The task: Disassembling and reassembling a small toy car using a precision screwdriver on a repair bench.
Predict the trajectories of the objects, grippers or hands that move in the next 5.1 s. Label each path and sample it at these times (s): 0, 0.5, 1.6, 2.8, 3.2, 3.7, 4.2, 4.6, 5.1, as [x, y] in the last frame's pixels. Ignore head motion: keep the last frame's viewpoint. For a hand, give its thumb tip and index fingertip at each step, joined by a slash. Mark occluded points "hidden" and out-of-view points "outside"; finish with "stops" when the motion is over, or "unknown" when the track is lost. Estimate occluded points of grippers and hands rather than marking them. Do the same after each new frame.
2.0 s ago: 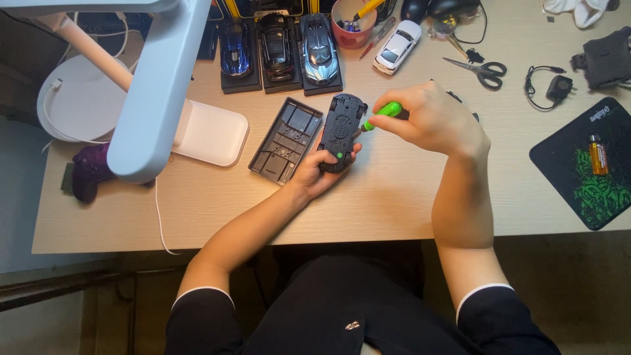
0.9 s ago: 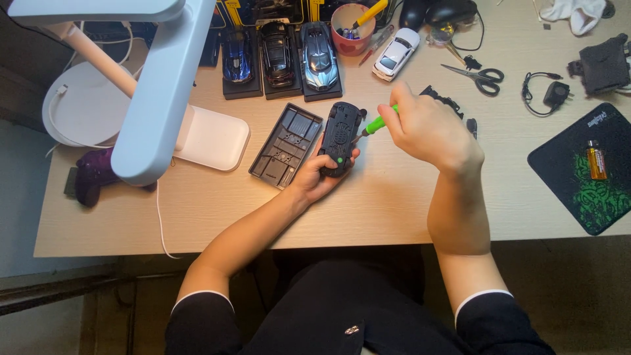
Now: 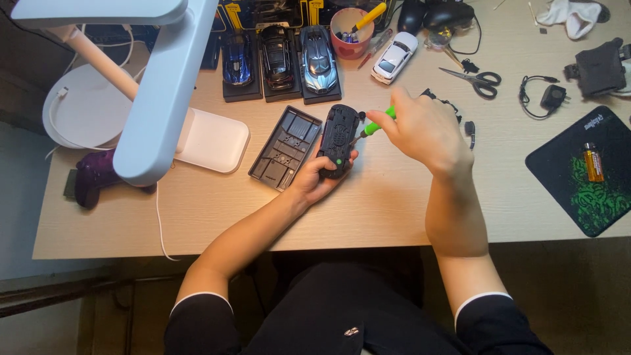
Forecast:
right hand: [373, 112]/[399, 112] [384, 117]/[404, 110] [379, 125]/[396, 119] [383, 133]/[387, 121] [386, 127]/[401, 121] [378, 129]/[389, 119] [382, 132]/[386, 112] [377, 130]/[387, 114] [384, 132]/[390, 111]

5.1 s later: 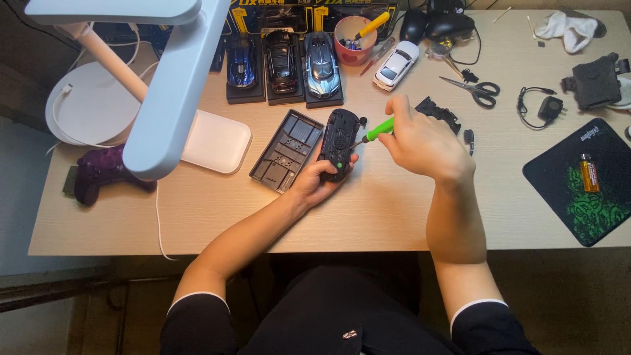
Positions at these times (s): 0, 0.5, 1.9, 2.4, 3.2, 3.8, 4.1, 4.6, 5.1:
green-handled screwdriver: [378, 131] [374, 133] [380, 132] [364, 150] [346, 159] stops
left hand: [339, 173]/[336, 133] [339, 173]/[336, 133] [339, 174]/[338, 134] [334, 155]/[333, 154] [338, 160]/[333, 154] [341, 164]/[338, 153] [341, 164]/[337, 154] [344, 163]/[339, 144] [338, 168]/[336, 155]
right hand: [386, 137]/[392, 118] [381, 136]/[386, 124] [383, 133]/[389, 124] [360, 155]/[365, 147] [341, 163]/[357, 156] [342, 154]/[357, 153] [344, 154]/[362, 151] [344, 156]/[365, 153] [335, 162]/[359, 155]

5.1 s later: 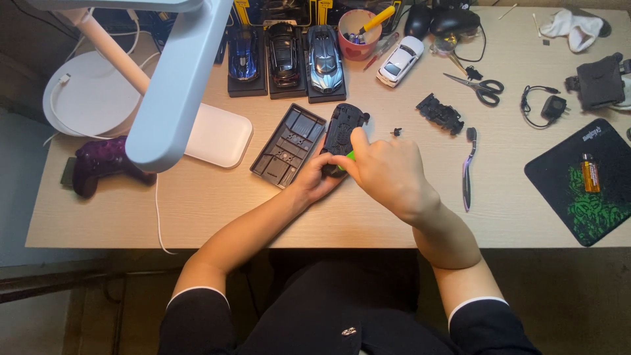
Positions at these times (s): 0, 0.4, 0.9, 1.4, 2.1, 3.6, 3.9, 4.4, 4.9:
purple toy car with black underside: [341, 136] [341, 135] [339, 135] [339, 134] [339, 134] [349, 146] stops
green-handled screwdriver: [348, 158] [348, 160] [343, 158] [346, 156] [343, 157] [394, 101] stops
left hand: [339, 165]/[337, 151] [343, 163]/[339, 148] [340, 162]/[335, 151] [337, 163]/[334, 149] [341, 162]/[337, 147] [342, 178]/[345, 132] stops
right hand: [338, 158]/[363, 152] [342, 163]/[364, 157] [334, 160]/[358, 153] [335, 159]/[360, 151] [339, 161]/[354, 152] [395, 102]/[399, 96] [391, 107]/[403, 100] [390, 103]/[403, 87] [391, 99]/[411, 94]

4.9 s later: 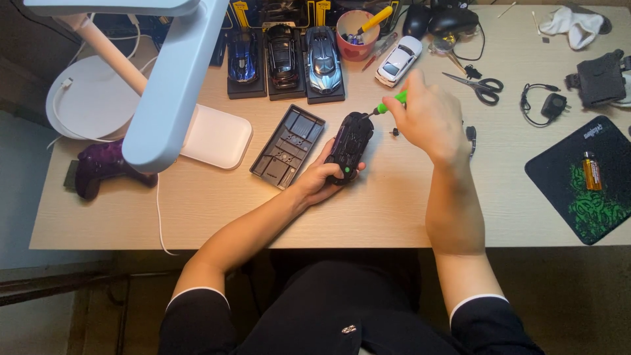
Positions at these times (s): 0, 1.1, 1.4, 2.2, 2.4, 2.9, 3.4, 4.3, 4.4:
purple toy car with black underside: [350, 147] [349, 144] [349, 144] [350, 145] [350, 145] [359, 150] [355, 153] [348, 163] [348, 163]
green-handled screwdriver: [389, 104] [479, 124] [438, 330] [496, 327] [510, 326] [450, 125] [423, 129] [411, 134] [408, 131]
left hand: [344, 177]/[346, 132] [341, 173]/[348, 136] [344, 174]/[346, 133] [345, 174]/[347, 135] [344, 173]/[348, 136] [362, 171]/[360, 139] [351, 174]/[362, 154] [270, 174]/[272, 172] [266, 173]/[268, 172]
right hand: [390, 100]/[409, 94] [484, 118]/[484, 114] outside/[539, 344] outside outside [451, 133]/[457, 123] [427, 143]/[430, 134] [407, 148]/[414, 140] [401, 150]/[406, 145]

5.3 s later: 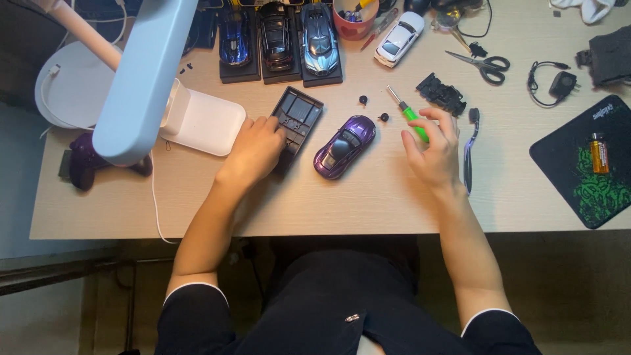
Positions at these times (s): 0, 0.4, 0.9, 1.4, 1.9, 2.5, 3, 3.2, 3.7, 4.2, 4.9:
purple toy car with black underside: [344, 147] [344, 147] [344, 147] [343, 151] [340, 154] [353, 93] [343, 94] stops
black plastic display base: [291, 130] [291, 130] [291, 130] [293, 121] [289, 112] [321, 94] [321, 100] stops
left hand: [273, 143]/[278, 137] [346, 85]/[350, 84] [345, 94]/[345, 81] [307, 152]/[282, 109] [307, 115]/[277, 87] [318, 105]/[313, 73] [334, 132]/[307, 76] [337, 131]/[309, 77] [343, 134]/[320, 83] [341, 130]/[316, 81] [346, 134]/[327, 85]
right hand: [405, 131]/[412, 126] [408, 127]/[415, 125] [405, 131]/[411, 128] [369, 160]/[340, 139] [353, 167]/[338, 137] [350, 93]/[348, 75] [337, 102]/[344, 67] stops

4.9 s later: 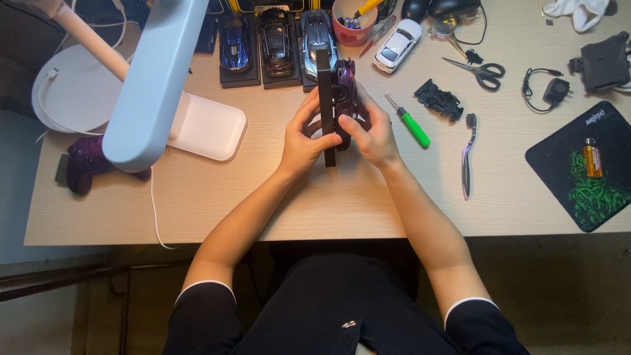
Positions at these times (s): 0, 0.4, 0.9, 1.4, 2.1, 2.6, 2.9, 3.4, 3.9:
purple toy car with black underside: [346, 103] [337, 100] [335, 107] [351, 97] [285, 108] hidden hidden hidden hidden
black plastic display base: [326, 108] [315, 108] [310, 109] [356, 89] [307, 107] [301, 110] [308, 113] [319, 117] [320, 116]
small black round fastener: [364, 105] [364, 105] [364, 105] [364, 105] [364, 105] [364, 105] [363, 105] [365, 95] [323, 133]
left hand: [347, 140]/[328, 92] [354, 144]/[337, 109] [340, 150]/[333, 116] [337, 130]/[309, 87] [330, 128]/[309, 101] [275, 106]/[316, 98] [283, 106]/[325, 101] [295, 109]/[336, 107] [302, 110]/[336, 110]
right hand: [338, 111]/[345, 74] [353, 100]/[345, 80] [341, 120]/[334, 100] [346, 117]/[367, 89] [323, 156]/[325, 111] [379, 99]/[379, 94] [361, 109]/[365, 96] [363, 99]/[361, 93] [327, 132]/[329, 132]

